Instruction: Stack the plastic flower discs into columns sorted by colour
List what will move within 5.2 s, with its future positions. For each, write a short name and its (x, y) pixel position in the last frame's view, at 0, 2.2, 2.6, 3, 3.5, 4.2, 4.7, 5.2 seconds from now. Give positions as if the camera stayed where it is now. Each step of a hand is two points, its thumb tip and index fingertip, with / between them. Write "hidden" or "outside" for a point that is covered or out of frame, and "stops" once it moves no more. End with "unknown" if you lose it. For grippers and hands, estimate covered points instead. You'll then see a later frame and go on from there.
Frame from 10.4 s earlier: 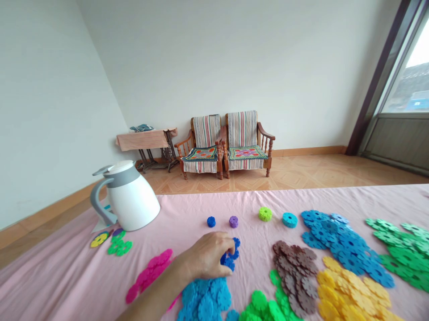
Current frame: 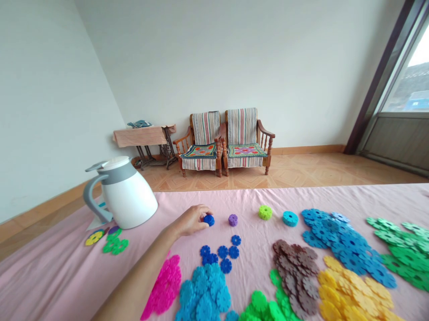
left hand: (205, 226)/(215, 218) (188, 297)/(201, 298) (188, 297)/(202, 295) (194, 234)/(197, 226) (197, 205)/(206, 210) (207, 208)/(211, 209) (217, 233)/(222, 225) (214, 232)/(220, 221)

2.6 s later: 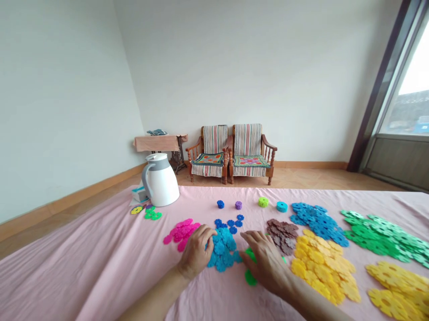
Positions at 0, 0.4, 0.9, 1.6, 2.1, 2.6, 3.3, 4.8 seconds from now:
left hand: (209, 237)/(218, 238) (213, 203)/(214, 201) (214, 188)/(218, 197) (220, 191)/(222, 196) (226, 211)/(230, 208) (224, 211)/(228, 205) (220, 209)/(224, 200) (221, 205)/(226, 202)
right hand: (245, 252)/(240, 238) (245, 247)/(242, 245) (246, 245)/(243, 247) (245, 246)/(241, 244) (245, 246)/(242, 245) (246, 247)/(241, 244) stops

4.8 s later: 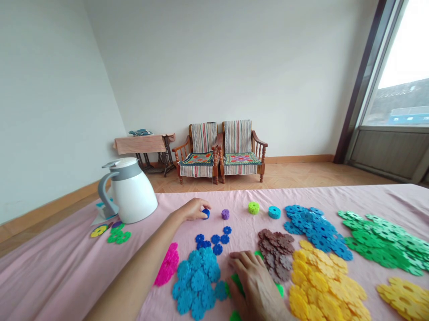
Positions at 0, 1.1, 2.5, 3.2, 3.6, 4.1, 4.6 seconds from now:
left hand: (205, 217)/(211, 211) (212, 215)/(210, 215) (231, 214)/(227, 213) (219, 206)/(216, 203) (174, 257)/(181, 253) (190, 228)/(195, 228) (193, 222)/(204, 222)
right hand: (233, 279)/(225, 267) (232, 279)/(225, 267) (232, 281)/(226, 272) (232, 279)/(225, 269) (229, 278)/(226, 273) (212, 233)/(214, 230) (208, 229)/(211, 225)

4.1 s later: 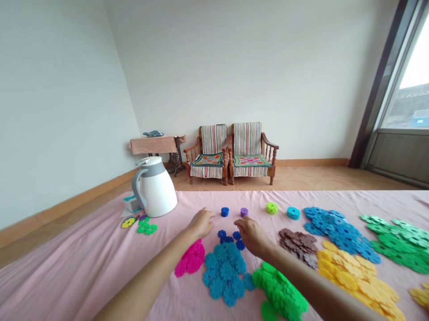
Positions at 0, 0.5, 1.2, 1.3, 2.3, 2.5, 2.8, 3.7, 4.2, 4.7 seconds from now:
dark blue flower disc: (222, 234) (222, 234) (222, 234) (222, 234) (222, 234) (222, 234) (222, 233) (222, 206) (222, 206) (219, 208)
left hand: (211, 223)/(216, 224) (213, 218)/(222, 219) (218, 214)/(220, 219) (218, 214)/(220, 219) (219, 238)/(226, 233) (217, 236)/(223, 234) (217, 238)/(226, 234) (220, 211)/(221, 207) (221, 210)/(223, 207) (217, 211)/(220, 209)
right hand: (234, 228)/(235, 226) (228, 225)/(230, 222) (228, 223)/(230, 220) (228, 223)/(230, 220) (275, 272)/(265, 267) (278, 275)/(268, 266) (278, 276)/(267, 271) (278, 278)/(268, 276) stops

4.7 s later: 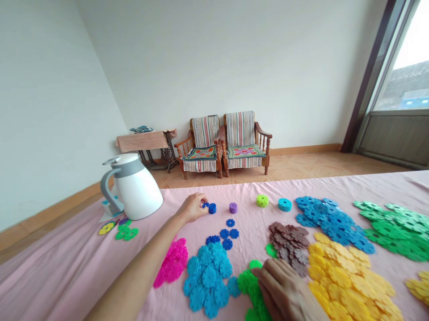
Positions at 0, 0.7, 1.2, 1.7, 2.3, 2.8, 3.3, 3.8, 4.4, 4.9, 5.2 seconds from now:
dark blue flower disc: (210, 241) (210, 241) (210, 241) (212, 238) (212, 202) (212, 205) (212, 205) (212, 205) (212, 205) (212, 205) hidden
dark blue flower disc: (215, 239) (215, 239) (215, 239) (215, 239) (215, 239) (215, 239) (215, 239) (215, 239) (214, 236) (210, 216) (209, 203)
left hand: (204, 209)/(208, 206) (211, 208)/(215, 206) (204, 235)/(219, 232) (208, 245)/(220, 243) (211, 205)/(214, 201) (211, 208)/(215, 204) (211, 214)/(220, 207) (211, 214)/(218, 207) (210, 244)/(217, 238) (206, 221)/(212, 216) (208, 206)/(212, 202)

